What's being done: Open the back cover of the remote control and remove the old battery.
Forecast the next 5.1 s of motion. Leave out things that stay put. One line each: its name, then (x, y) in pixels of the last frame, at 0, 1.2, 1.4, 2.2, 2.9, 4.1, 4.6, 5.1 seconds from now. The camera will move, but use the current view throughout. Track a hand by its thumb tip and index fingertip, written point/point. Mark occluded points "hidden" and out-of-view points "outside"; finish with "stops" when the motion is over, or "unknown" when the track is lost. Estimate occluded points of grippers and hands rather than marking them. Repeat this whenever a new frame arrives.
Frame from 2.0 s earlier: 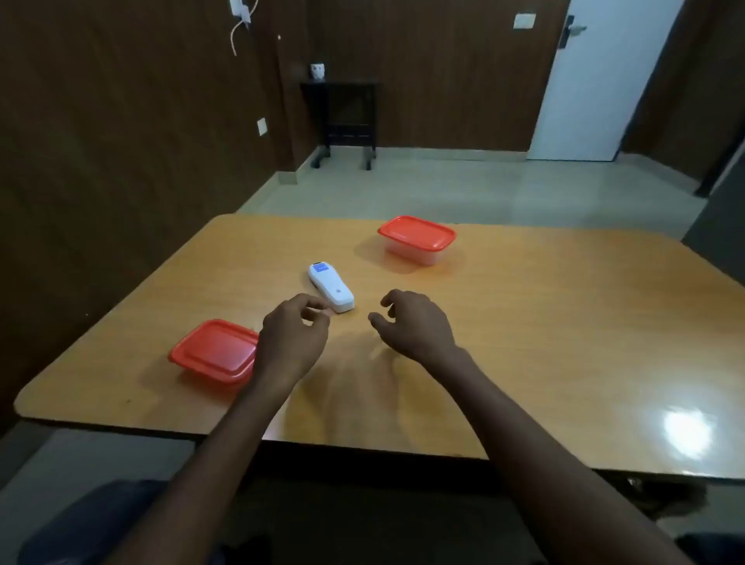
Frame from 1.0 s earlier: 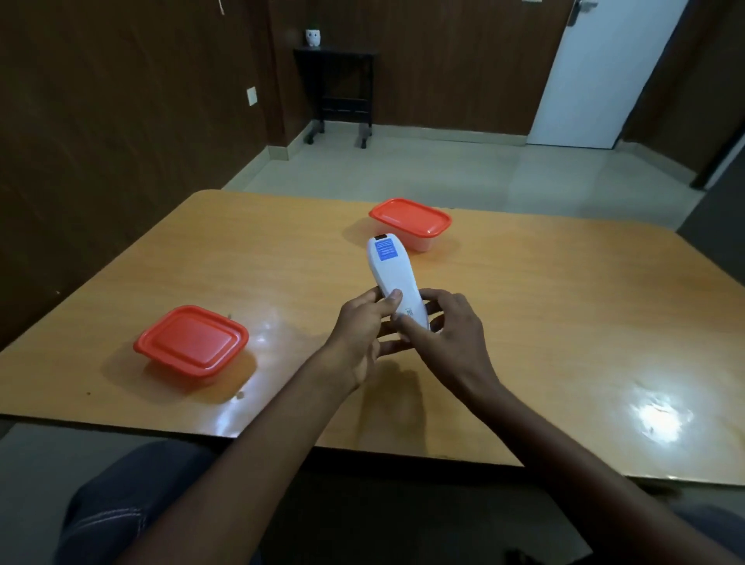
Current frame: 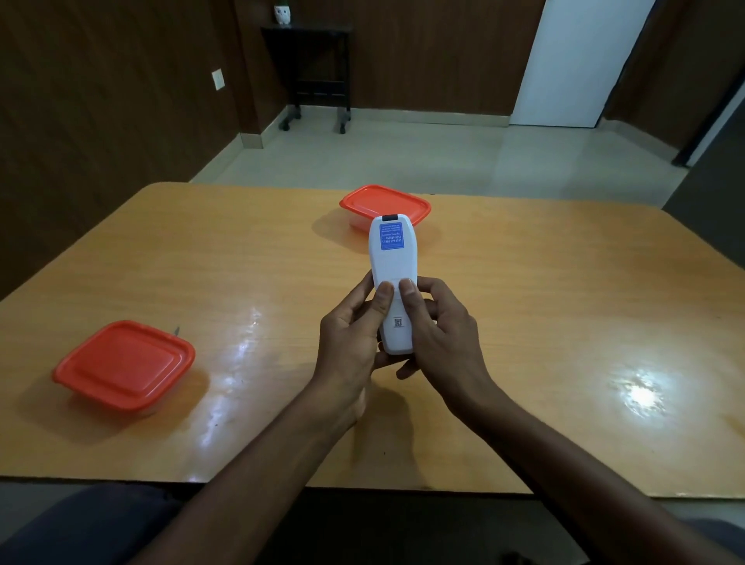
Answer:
white remote control: (395, 283) (378, 272) (380, 275) (371, 307) (375, 320) (373, 318) (371, 316) (370, 308)
white battery cover: (397, 324) (401, 304) (406, 308) (435, 314) hidden hidden hidden (473, 317)
black and green battery: hidden hidden hidden (382, 328) (371, 340) hidden hidden hidden
black and green battery: hidden hidden hidden (390, 327) (380, 341) (385, 340) (383, 337) (386, 322)
left hand: (390, 290)/(380, 269) (384, 282)/(370, 267) (387, 284)/(380, 262) (378, 296)/(374, 282) (373, 309)/(367, 292) (374, 311)/(359, 291) (374, 308)/(356, 287) (378, 304)/(354, 283)
right hand: (404, 286)/(403, 282) (376, 314)/(401, 274) (379, 319)/(399, 279) (424, 320)/(445, 298) (388, 325)/(388, 314) (428, 315)/(428, 309) (398, 317)/(404, 319) (382, 331)/(394, 316)

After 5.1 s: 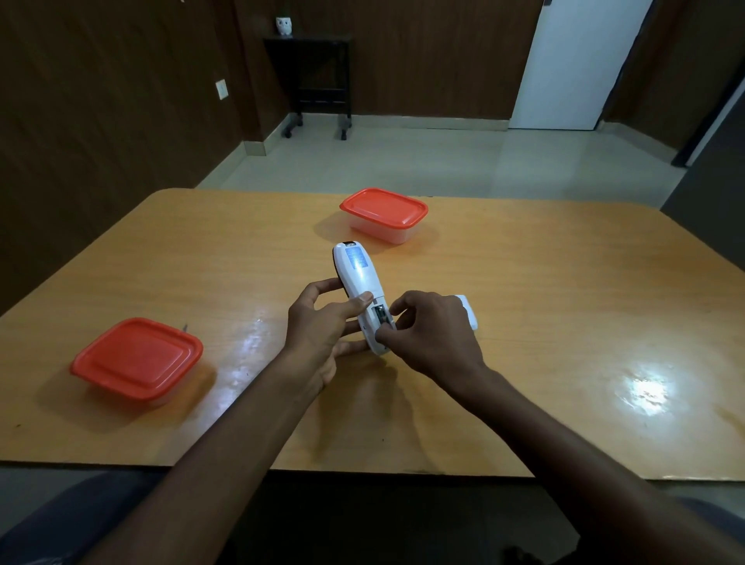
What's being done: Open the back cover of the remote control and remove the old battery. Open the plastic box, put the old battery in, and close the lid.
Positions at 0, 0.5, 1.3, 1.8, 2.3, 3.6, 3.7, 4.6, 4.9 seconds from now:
white remote control: (364, 297) (361, 298) (363, 327) (374, 355) stops
black and green battery: (382, 315) (382, 318) (417, 327) (424, 330) (430, 334) stops
larger clear plastic box: (382, 228) (382, 228) (382, 228) (382, 228) (369, 223) (365, 294) (368, 293) (376, 288) (373, 291)
larger red lid: (384, 207) (384, 207) (384, 207) (384, 207) (378, 203) (389, 263) (395, 261) (403, 256) (400, 261)
left hand: (375, 299)/(352, 279) (372, 301)/(350, 281) (364, 315)/(353, 303) (344, 297)/(338, 309) (340, 273)/(340, 286) (422, 308)/(351, 249) (416, 307)/(348, 247) (424, 309)/(349, 240) (430, 311)/(351, 244)
right hand: (379, 325)/(391, 310) (381, 322)/(383, 310) (431, 328)/(430, 329) (418, 313)/(426, 312) (401, 235)/(398, 228) (391, 304)/(391, 275) (395, 303)/(393, 273) (399, 296)/(401, 259) (405, 289)/(399, 268)

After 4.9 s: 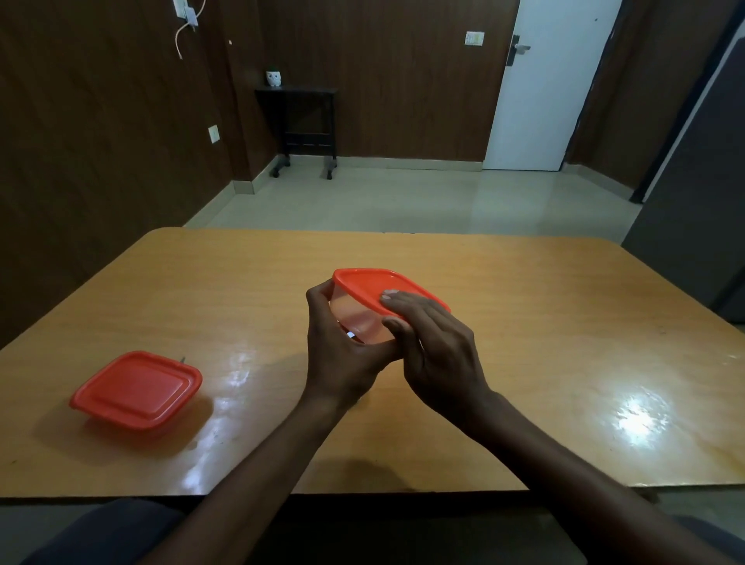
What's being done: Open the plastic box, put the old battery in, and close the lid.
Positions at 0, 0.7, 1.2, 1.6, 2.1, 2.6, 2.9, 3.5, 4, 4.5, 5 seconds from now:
black and green battery: (423, 354) (423, 354) (423, 354) (423, 354) (423, 354) (423, 354) (435, 349) (460, 339) (484, 328) (517, 365) (523, 367)
black and green battery: (416, 360) (416, 360) (416, 360) (416, 360) (416, 360) (416, 360) (416, 360) (438, 351) (458, 344) (488, 371) (499, 376)
larger clear plastic box: (367, 318) (389, 313) (393, 304) (394, 306) (457, 322) (514, 357) stops
larger red lid: (388, 292) (425, 260) (458, 277) (455, 288) stops
left hand: (415, 336)/(343, 278) (419, 354)/(352, 284) (423, 341)/(352, 282) (424, 344)/(353, 282) (474, 382)/(419, 303) (490, 395)/(483, 365) (439, 363)/(437, 344) (420, 358)/(419, 354) (470, 359)/(462, 328) (502, 376)/(492, 349) (494, 384)/(460, 333)
right hand: (392, 317)/(386, 298) (457, 252)/(450, 249) (488, 295)/(486, 292) (478, 310)/(478, 311) (489, 325)/(490, 318) (544, 349)/(537, 330) (496, 326)/(497, 316) (421, 352)/(409, 343) (477, 341)/(478, 316) (507, 367)/(504, 344) (472, 294)/(497, 290)

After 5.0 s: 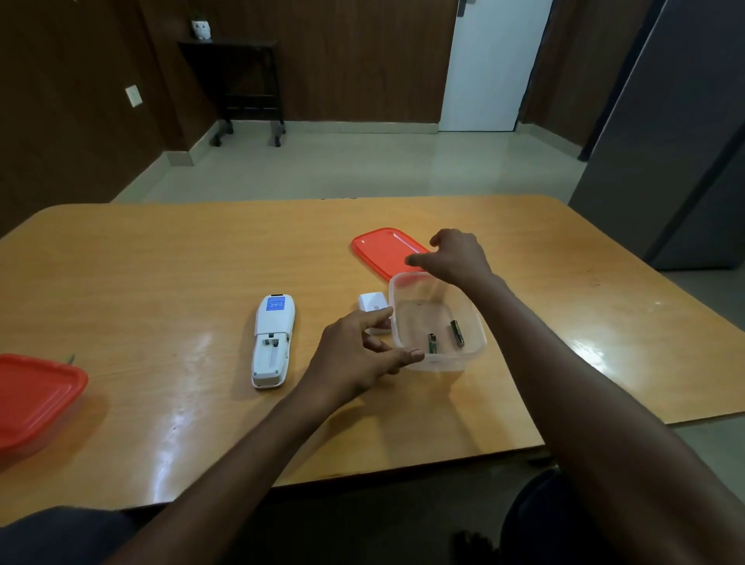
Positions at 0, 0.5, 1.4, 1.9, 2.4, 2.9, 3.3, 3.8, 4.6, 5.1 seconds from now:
larger clear plastic box: (435, 323) (428, 318) (431, 337) (438, 355) (443, 357) (441, 357) (442, 359) (445, 377) (454, 367) (453, 365)
larger red lid: (390, 252) (388, 248) (426, 289) (438, 307) (441, 316) (441, 320) (441, 321) (452, 345) (454, 328) (451, 325)
left hand: (421, 354)/(390, 302) (417, 351)/(388, 301) (408, 344)/(392, 316) (383, 332)/(396, 321) (410, 340)/(396, 320) (408, 349)/(396, 324) (407, 350)/(398, 325) (404, 354)/(410, 335) (419, 351)/(410, 331) (420, 351)/(406, 331)
right hand: (407, 259)/(435, 253) (385, 272)/(427, 250) (424, 306)/(419, 277) (387, 329)/(397, 307) (460, 295)/(464, 282) (471, 291)/(468, 298) (469, 294)/(463, 299) (437, 291)/(439, 299) (457, 308)/(479, 310) (486, 360)/(479, 330)

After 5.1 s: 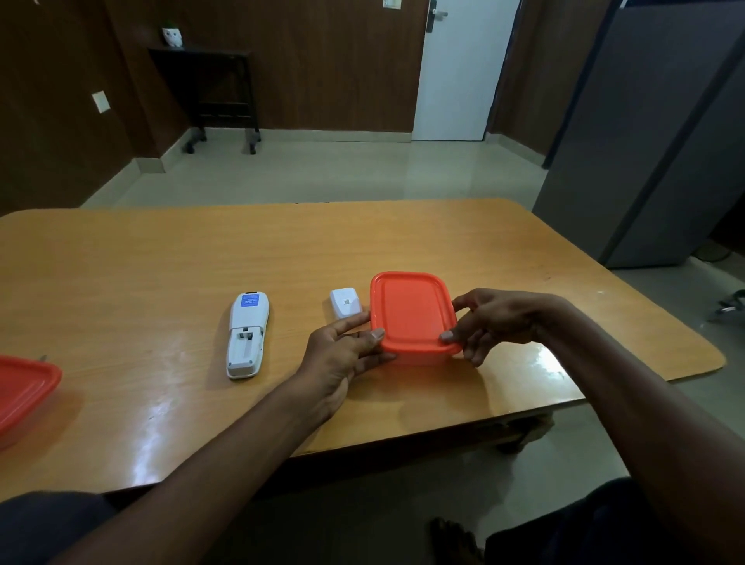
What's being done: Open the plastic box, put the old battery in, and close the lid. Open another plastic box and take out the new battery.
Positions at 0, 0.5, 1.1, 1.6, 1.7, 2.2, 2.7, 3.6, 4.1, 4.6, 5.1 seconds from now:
larger clear plastic box: (416, 347) (418, 349) (419, 361) (414, 368) (418, 367) (417, 356) (419, 341) (475, 226) (488, 204) (503, 210) (503, 210)
larger red lid: (413, 311) (416, 312) (423, 330) (414, 333) (417, 330) (417, 321) (419, 303) (487, 202) (499, 186) stops
left hand: (386, 336)/(374, 320) (386, 338)/(375, 312) (380, 340)/(391, 321) (374, 320)/(371, 328) (374, 322)/(372, 330) (381, 324)/(378, 328) (387, 315)/(387, 314) (414, 280)/(399, 265) (413, 276)/(402, 261) (415, 278)/(399, 264) (295, 277)/(284, 270)
right hand: (446, 343)/(442, 319) (443, 303)/(445, 310) (424, 279)/(426, 292) (418, 292)/(417, 295) (428, 298)/(428, 297) (452, 374)/(436, 329) (428, 365)/(422, 275) (483, 234)/(483, 235) (498, 212)/(495, 212) (470, 208)/(486, 197) (346, 264)/(358, 250)

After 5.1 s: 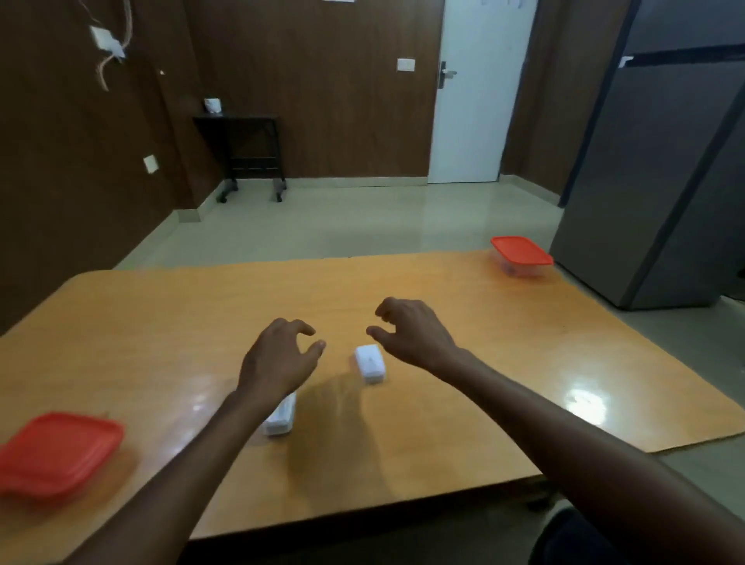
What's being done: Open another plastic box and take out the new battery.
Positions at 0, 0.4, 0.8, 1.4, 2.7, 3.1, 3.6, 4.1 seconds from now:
small clear plastic box: (61, 482) (61, 482) (88, 464) (308, 394) (300, 397) (317, 380) (321, 372) (336, 374)
small red lid: (56, 452) (56, 452) (98, 427) (313, 369) (308, 366) (328, 337) (370, 307) (405, 330)
pair of red batteries: hidden hidden hidden hidden hidden (335, 390) (336, 383) (351, 382)
left hand: (324, 340)/(314, 332) (92, 405)/(87, 391) (26, 448)/(24, 420) (247, 358)/(285, 370) (267, 351)/(314, 350) (278, 350)/(319, 349) (277, 344)/(319, 341) (287, 349)/(330, 348)
right hand: (370, 328)/(380, 313) (156, 410)/(174, 382) (101, 470)/(113, 427) (288, 412)/(302, 345) (293, 393)/(297, 365) (329, 349)/(329, 333) (394, 316)/(392, 303) (411, 353)/(413, 351)

